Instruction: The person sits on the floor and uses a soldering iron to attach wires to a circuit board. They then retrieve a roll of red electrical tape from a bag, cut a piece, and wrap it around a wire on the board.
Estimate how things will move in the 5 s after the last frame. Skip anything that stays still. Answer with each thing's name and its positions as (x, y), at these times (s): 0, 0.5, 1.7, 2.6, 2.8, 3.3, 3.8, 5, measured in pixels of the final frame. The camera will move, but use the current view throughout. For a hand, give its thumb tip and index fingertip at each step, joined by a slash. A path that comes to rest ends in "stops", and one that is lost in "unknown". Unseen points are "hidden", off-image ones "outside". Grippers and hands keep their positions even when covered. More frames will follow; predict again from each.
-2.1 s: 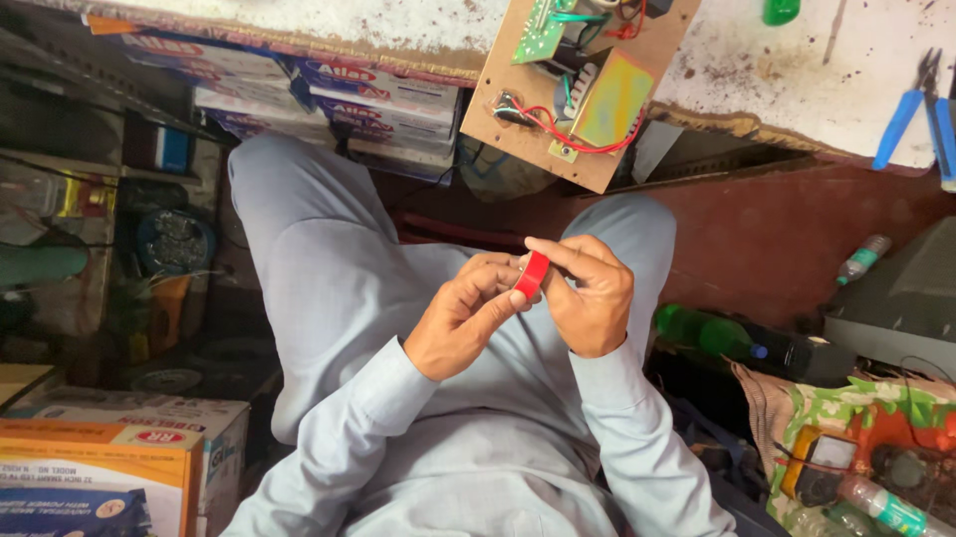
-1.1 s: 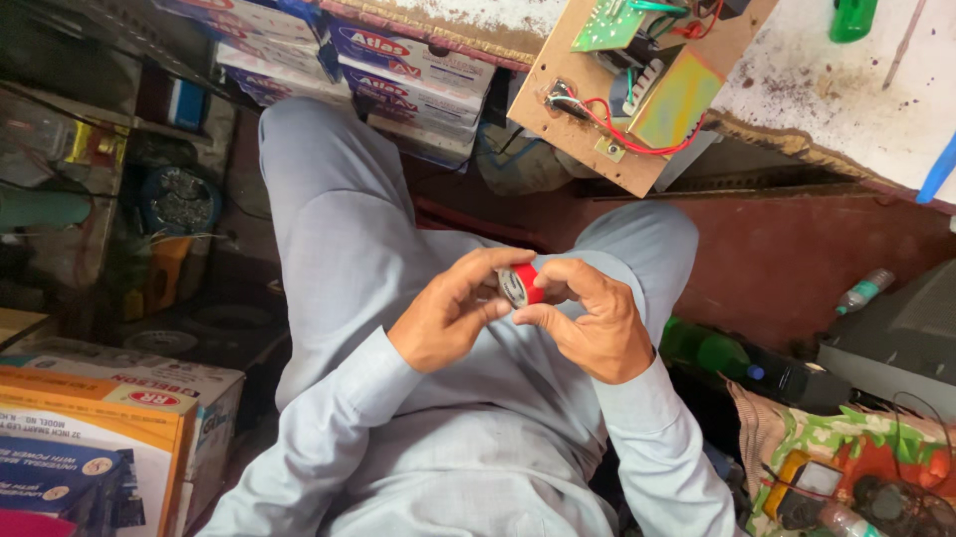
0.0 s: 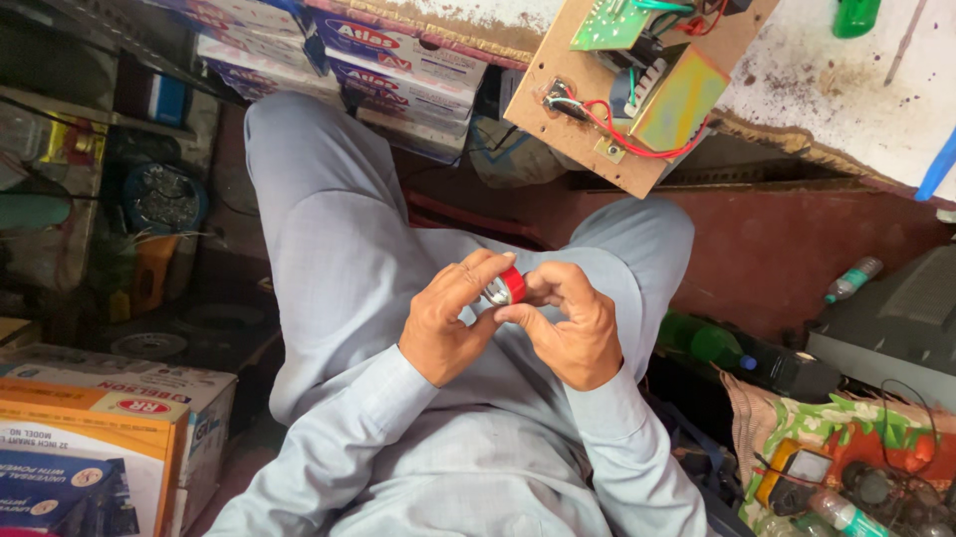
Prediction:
right hand: (499, 310)/(529, 285) (500, 309)/(528, 281) (501, 307)/(522, 290) (533, 291)/(540, 289) (531, 293)/(541, 293) (522, 295)/(534, 276) (519, 300)/(538, 282) (515, 301)/(533, 292)

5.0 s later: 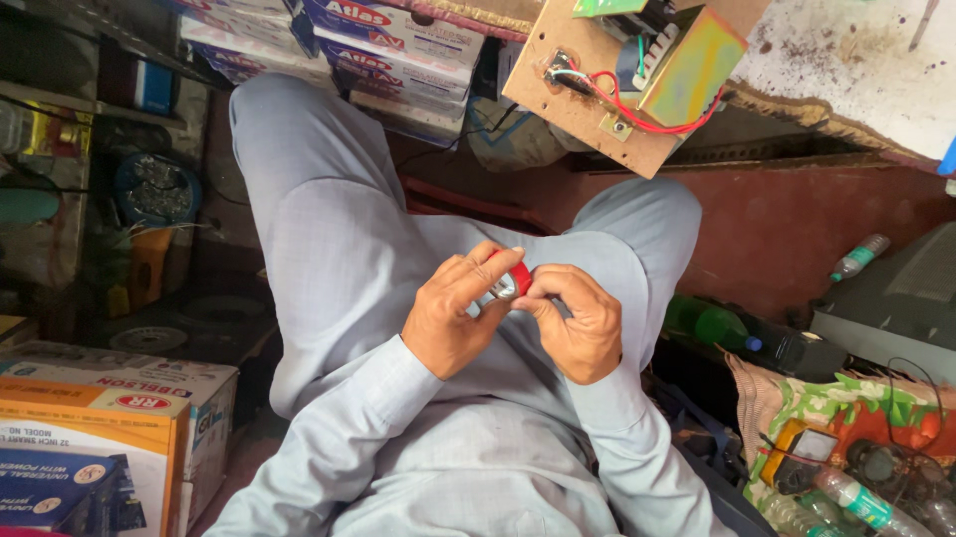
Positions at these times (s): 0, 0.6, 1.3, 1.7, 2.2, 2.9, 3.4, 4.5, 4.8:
roll of red electrical tape: (511, 279) (510, 279) (509, 282) (515, 281) (516, 277) (512, 281) (508, 298) (511, 277) (512, 276)
left hand: (507, 301)/(517, 249) (512, 303)/(519, 251) (514, 307)/(520, 249) (515, 301)/(523, 248) (516, 300)/(527, 252) (510, 307)/(524, 255) (511, 327)/(518, 270) (509, 303)/(519, 252) (507, 303)/(520, 254)
right hand: (516, 296)/(535, 287) (535, 288)/(543, 278) (528, 296)/(541, 275) (544, 289)/(553, 271) (545, 282)/(550, 282) (537, 293)/(541, 286) (528, 310)/(534, 299) (533, 289)/(537, 281) (534, 286)/(536, 281)

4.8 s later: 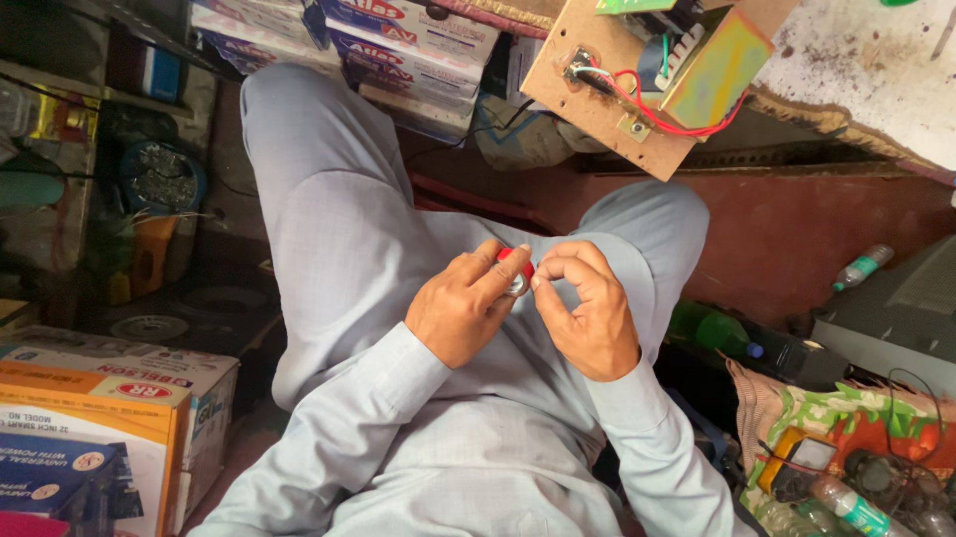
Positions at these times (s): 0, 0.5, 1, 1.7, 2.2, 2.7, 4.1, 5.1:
roll of red electrical tape: (517, 272) (516, 267) (518, 264) (518, 264) (517, 265) (519, 275) (524, 305) (522, 310)
left hand: (510, 299)/(526, 249) (512, 296)/(522, 241) (514, 294)/(527, 241) (516, 291)/(526, 238) (514, 293)/(526, 242) (525, 299)/(528, 242) (540, 325)/(536, 311) (546, 322)/(537, 292)
right hand: (538, 283)/(541, 277) (535, 285)/(543, 275) (523, 276)/(542, 272) (547, 281)/(547, 264) (541, 280)/(546, 272) (551, 281)/(553, 272) (563, 258)/(559, 264) (550, 278)/(557, 263)

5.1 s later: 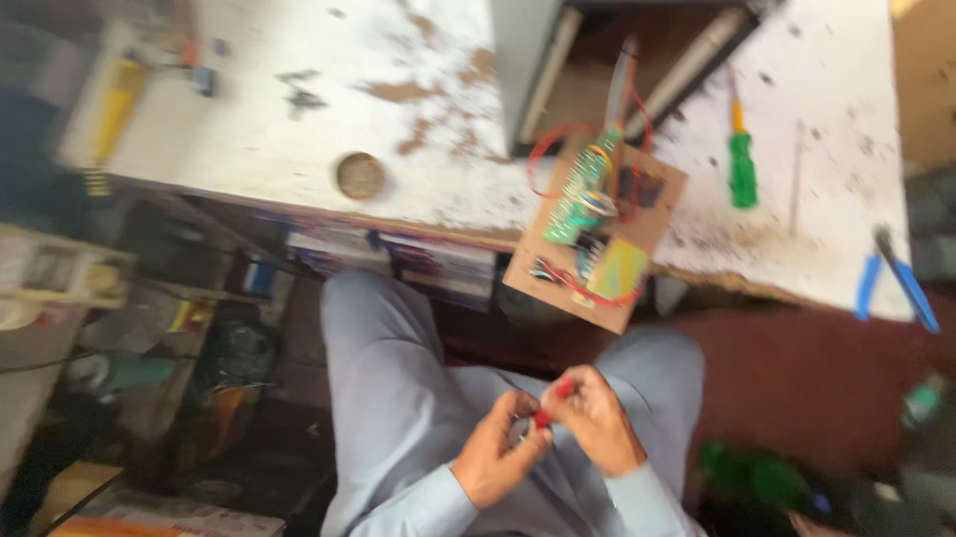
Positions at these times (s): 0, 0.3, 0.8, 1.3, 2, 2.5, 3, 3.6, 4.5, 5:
roll of red electrical tape: (527, 428) (515, 421) (511, 415) (484, 343) hidden hidden hidden hidden hidden hidden
strip of red tape: (560, 392) (554, 390) (542, 394) (591, 347) (604, 373) (607, 319) (586, 251) (595, 245) (531, 281) (530, 278)
left hand: (547, 437)/(539, 412) (535, 428)/(507, 404) (526, 411)/(516, 420) (505, 357)/(503, 348) (456, 234)/(451, 221) (530, 294)/(530, 276) (555, 304)/(554, 291) (554, 295)/(549, 288) (541, 296)/(551, 268) (539, 291)/(546, 268)
right hand: (552, 400)/(558, 387) (538, 401)/(558, 367) (519, 392)/(537, 362) (581, 353)/(598, 342) (624, 377)/(619, 370) (607, 339)/(644, 313) (579, 301)/(608, 244) (580, 294)/(621, 234) (529, 289)/(534, 253) (529, 290)/(532, 251)

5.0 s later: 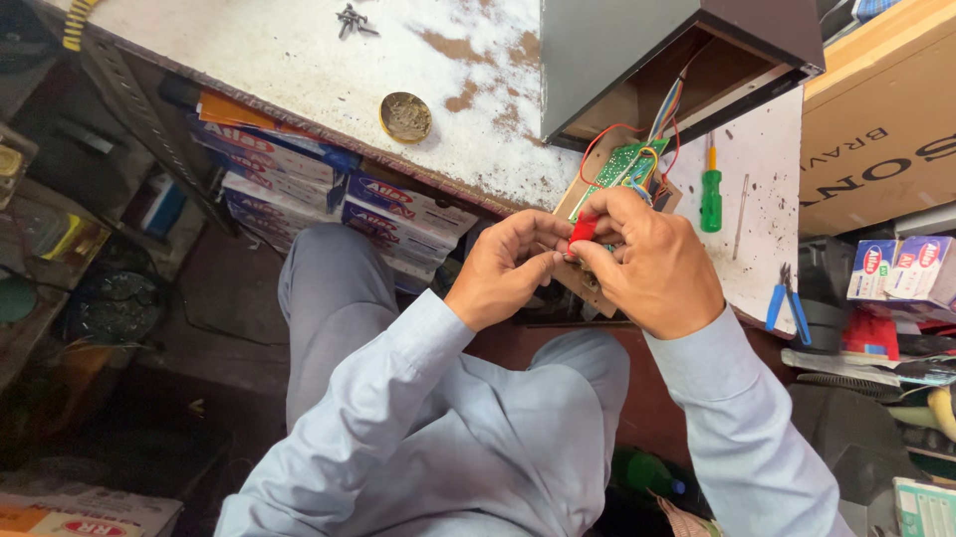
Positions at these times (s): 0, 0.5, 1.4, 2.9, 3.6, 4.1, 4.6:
strip of red tape: (581, 234) (578, 236) (578, 227) (572, 243) (581, 266) (565, 286) (586, 236)
left hand: (561, 254)/(570, 235) (556, 257)/(571, 233) (558, 269)/(577, 249) (564, 263)/(566, 241) (557, 271)/(574, 263) (558, 254)/(562, 256) (567, 261)/(551, 212)
right hand: (577, 245)/(590, 210) (575, 246)/(586, 212) (587, 237)/(583, 209) (582, 244)/(580, 227) (599, 254)/(598, 226) (577, 286)/(570, 261) (591, 234)/(594, 223)

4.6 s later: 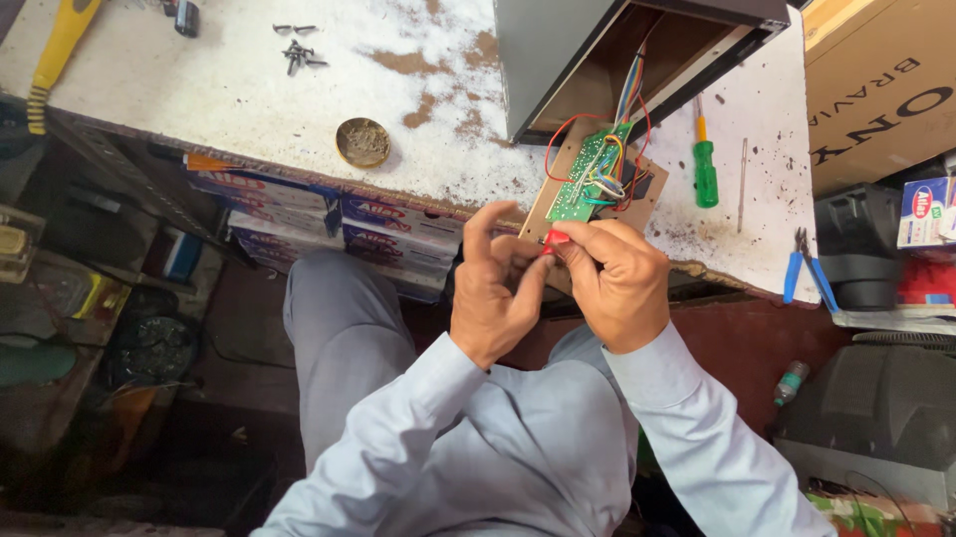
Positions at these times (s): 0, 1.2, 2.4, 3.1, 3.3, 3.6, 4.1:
strip of red tape: (554, 239) (553, 257) (542, 274) (541, 247) (551, 260) (540, 264) (536, 262)
left hand: (543, 265)/(518, 218) (543, 267)/(549, 255) (524, 260)/(529, 261) (533, 270)/(532, 243) (523, 274)/(541, 249) (522, 261)/(533, 257) (521, 269)/(531, 257)
right hand: (559, 236)/(561, 224) (571, 266)/(556, 249) (559, 281)/(554, 240) (554, 245)/(550, 229) (566, 246)/(556, 227) (557, 268)/(556, 220) (552, 268)/(551, 251)

